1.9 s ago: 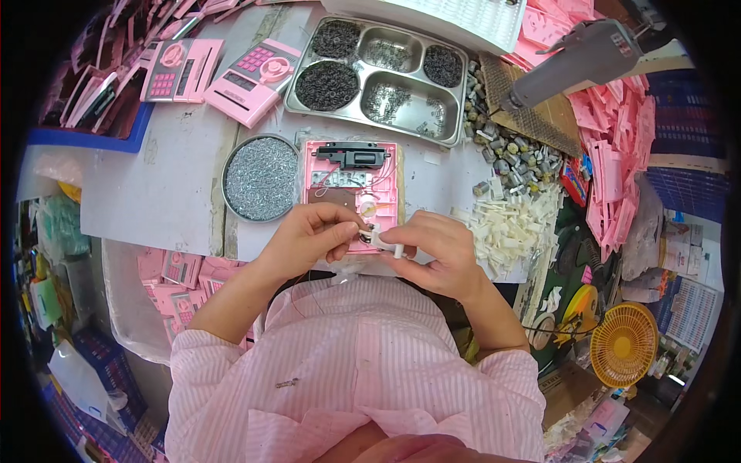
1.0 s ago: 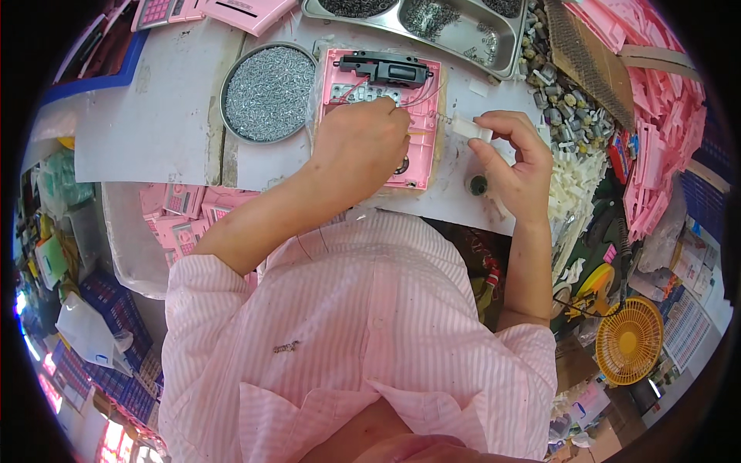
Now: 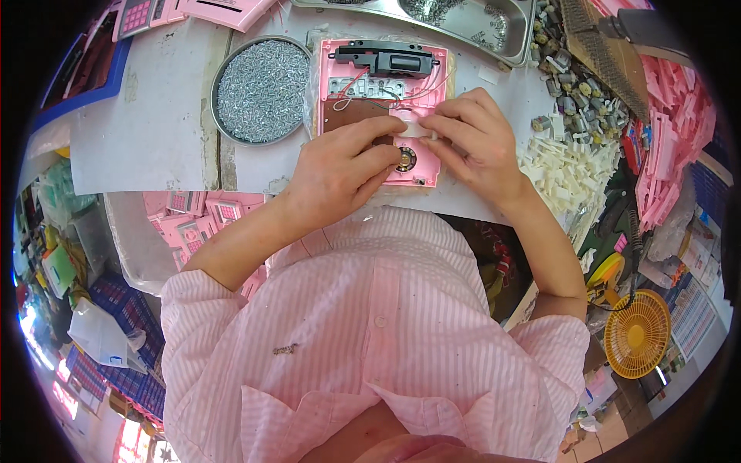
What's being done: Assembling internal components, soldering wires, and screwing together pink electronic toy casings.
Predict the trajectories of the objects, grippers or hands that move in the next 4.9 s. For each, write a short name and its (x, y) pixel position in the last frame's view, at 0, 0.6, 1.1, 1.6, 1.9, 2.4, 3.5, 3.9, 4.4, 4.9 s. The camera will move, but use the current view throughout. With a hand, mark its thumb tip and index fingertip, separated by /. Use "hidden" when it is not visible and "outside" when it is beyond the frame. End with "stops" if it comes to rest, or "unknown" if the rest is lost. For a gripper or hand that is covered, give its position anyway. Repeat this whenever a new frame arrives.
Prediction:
small silver motor: hidden hidden hidden (517, 148) (542, 144) (566, 158) (504, 174) (455, 180) (446, 189) (434, 201)
left hand: (391, 166)/(396, 154) (379, 165)/(391, 151) (384, 167)/(397, 151) (502, 139)/(498, 133) (512, 156)/(538, 149) (555, 25)/(542, 11) (414, 190)/(427, 178) (424, 193)/(429, 159) (415, 191)/(428, 173) (407, 195)/(410, 185)
right hand: (428, 143)/(430, 124) (566, 128)/(566, 116) (566, 109)/(577, 108) (510, 159)/(525, 141) (539, 156)/(535, 128) (564, 178)/(565, 136) (497, 188)/(499, 159) (451, 201)/(447, 154) (441, 199)/(455, 141) (425, 218)/(437, 189)

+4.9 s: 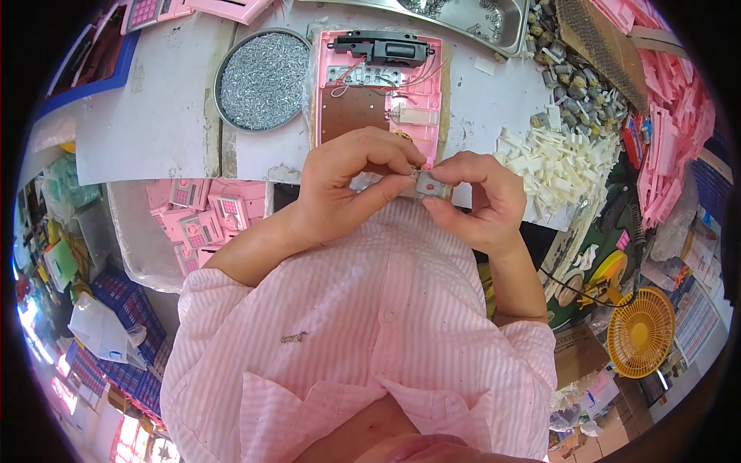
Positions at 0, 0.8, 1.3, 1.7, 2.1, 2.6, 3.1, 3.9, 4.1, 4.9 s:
small silver motor: (431, 185) (486, 141) (428, 88) (424, 84) hidden hidden hidden (429, 85) stops
left hand: (404, 180)/(407, 169) (415, 85)/(406, 76) (360, 91)/(354, 81) (376, 75)/(375, 67) (388, 81)/(388, 65) (382, 93)/(387, 80) (367, 91)/(369, 77) (397, 107)/(400, 101) (389, 99)/(390, 93) (414, 92)/(414, 80)
right hand: (423, 205)/(434, 174) (479, 153)/(491, 125) (433, 100)/(436, 77) (431, 95)/(434, 75) (393, 92)/(400, 80) (415, 96)/(419, 85) (396, 91)/(398, 80) (448, 135)/(451, 125) (610, 207)/(612, 206) (555, 211)/(575, 211)

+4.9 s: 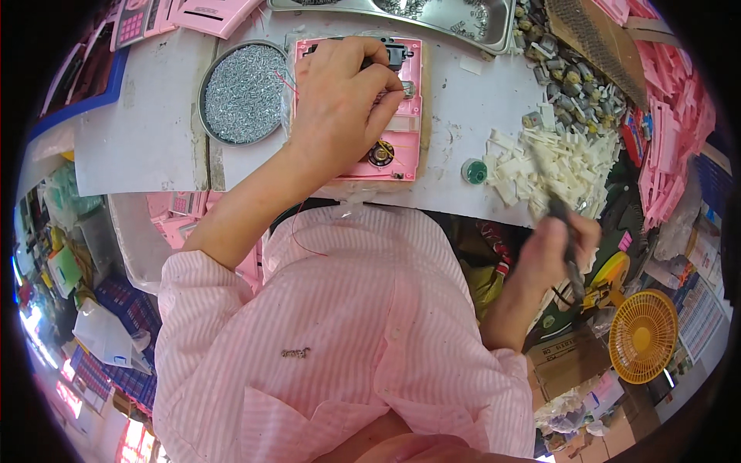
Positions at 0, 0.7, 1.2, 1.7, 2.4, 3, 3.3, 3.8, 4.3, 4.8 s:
black soldering iron: (559, 216) (471, 169) (468, 173) (477, 171) (470, 157) (480, 161) (487, 163) (497, 165) stops
left hand: (393, 97)/(392, 85) (395, 99)/(391, 85) (398, 98)/(393, 88) (396, 99)/(393, 87) (392, 89)/(396, 84) (388, 89)/(394, 84) (384, 88)/(392, 83) (393, 86)/(390, 76) (387, 84)/(386, 79) (384, 97)/(376, 79)
right hand: (549, 215)/(570, 214) (453, 170)/(475, 159) (448, 174)/(474, 164) (456, 171)/(484, 160) (450, 158)/(473, 147) (459, 162)/(485, 152) (465, 162)/(493, 153) (476, 165)/(506, 156) (481, 168)/(507, 160) (482, 170)/(512, 164)

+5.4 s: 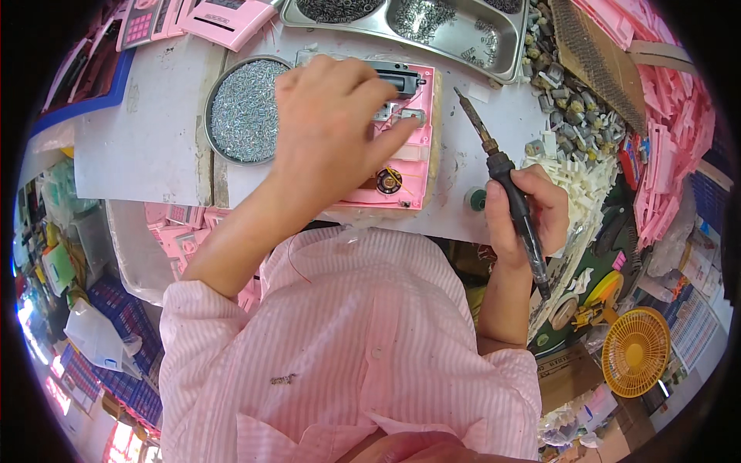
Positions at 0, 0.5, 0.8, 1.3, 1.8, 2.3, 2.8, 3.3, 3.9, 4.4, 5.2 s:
black soldering iron: (506, 182) (489, 186) (477, 186) (476, 189) (482, 189) (484, 191) (487, 192) (497, 185) (477, 154) (422, 68) (467, 166)
left hand: (392, 112)/(384, 102) (399, 118)/(398, 110) (395, 121)/(396, 112) (394, 122)/(396, 111) (393, 122)/(394, 112) (392, 122)/(395, 113) (393, 125)/(394, 113) (317, 122)/(299, 97) (345, 122)/(346, 109) (369, 114)/(370, 113) (363, 104)/(353, 100)
right hand: (483, 182)/(516, 174) (468, 188)/(497, 178) (457, 189)/(485, 178) (455, 192)/(484, 180) (462, 191)/(490, 181) (464, 194)/(492, 185) (465, 194)/(494, 185) (477, 188)/(507, 177) (452, 164)/(484, 140) (381, 99)/(406, 41) (449, 173)/(470, 144)

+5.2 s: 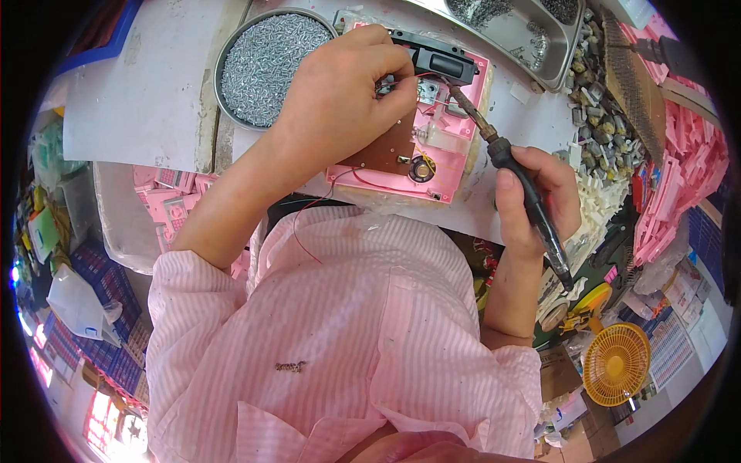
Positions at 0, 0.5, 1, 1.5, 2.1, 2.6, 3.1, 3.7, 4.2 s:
black soldering iron: (512, 170) (504, 162) (505, 165) (502, 160) (506, 165) (508, 162) (502, 162) (501, 160) (499, 155)
right hand: (493, 173)/(518, 148) (487, 163)/(511, 142) (488, 167)/(511, 146) (486, 161)/(503, 142) (488, 164)/(510, 145) (491, 160)/(513, 141) (481, 162)/(505, 142) (481, 161)/(505, 144) (478, 157)/(502, 135)

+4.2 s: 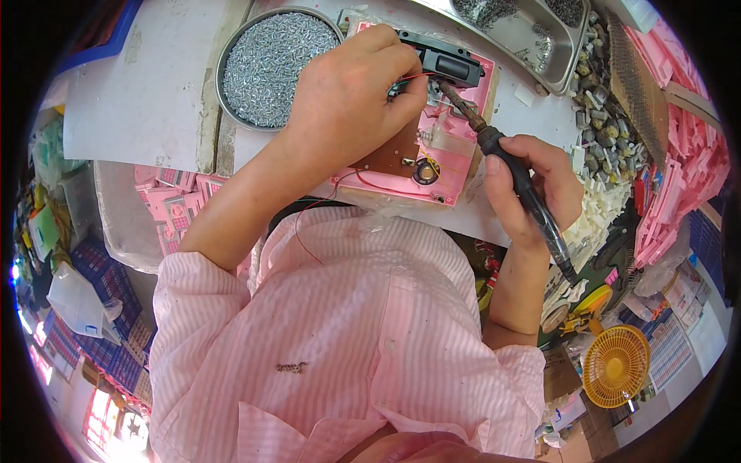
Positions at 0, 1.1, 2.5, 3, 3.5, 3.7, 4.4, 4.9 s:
black soldering iron: (504, 159) (532, 179) (541, 235) (501, 227) (523, 234) (517, 234) (509, 231) (609, 364)
left hand: (418, 81)/(409, 73) (417, 77)/(408, 72) (427, 152)/(429, 143) (422, 148)/(423, 142) (421, 155)/(426, 147) (415, 158)/(427, 152) (406, 164)/(424, 153) (407, 148)/(421, 143)
right hand: (483, 160)/(507, 139) (514, 181)/(542, 166) (530, 234)/(549, 222) (488, 224)/(503, 210) (512, 233)/(528, 221) (506, 234)/(522, 220) (500, 229)/(516, 215) (619, 353)/(616, 357)

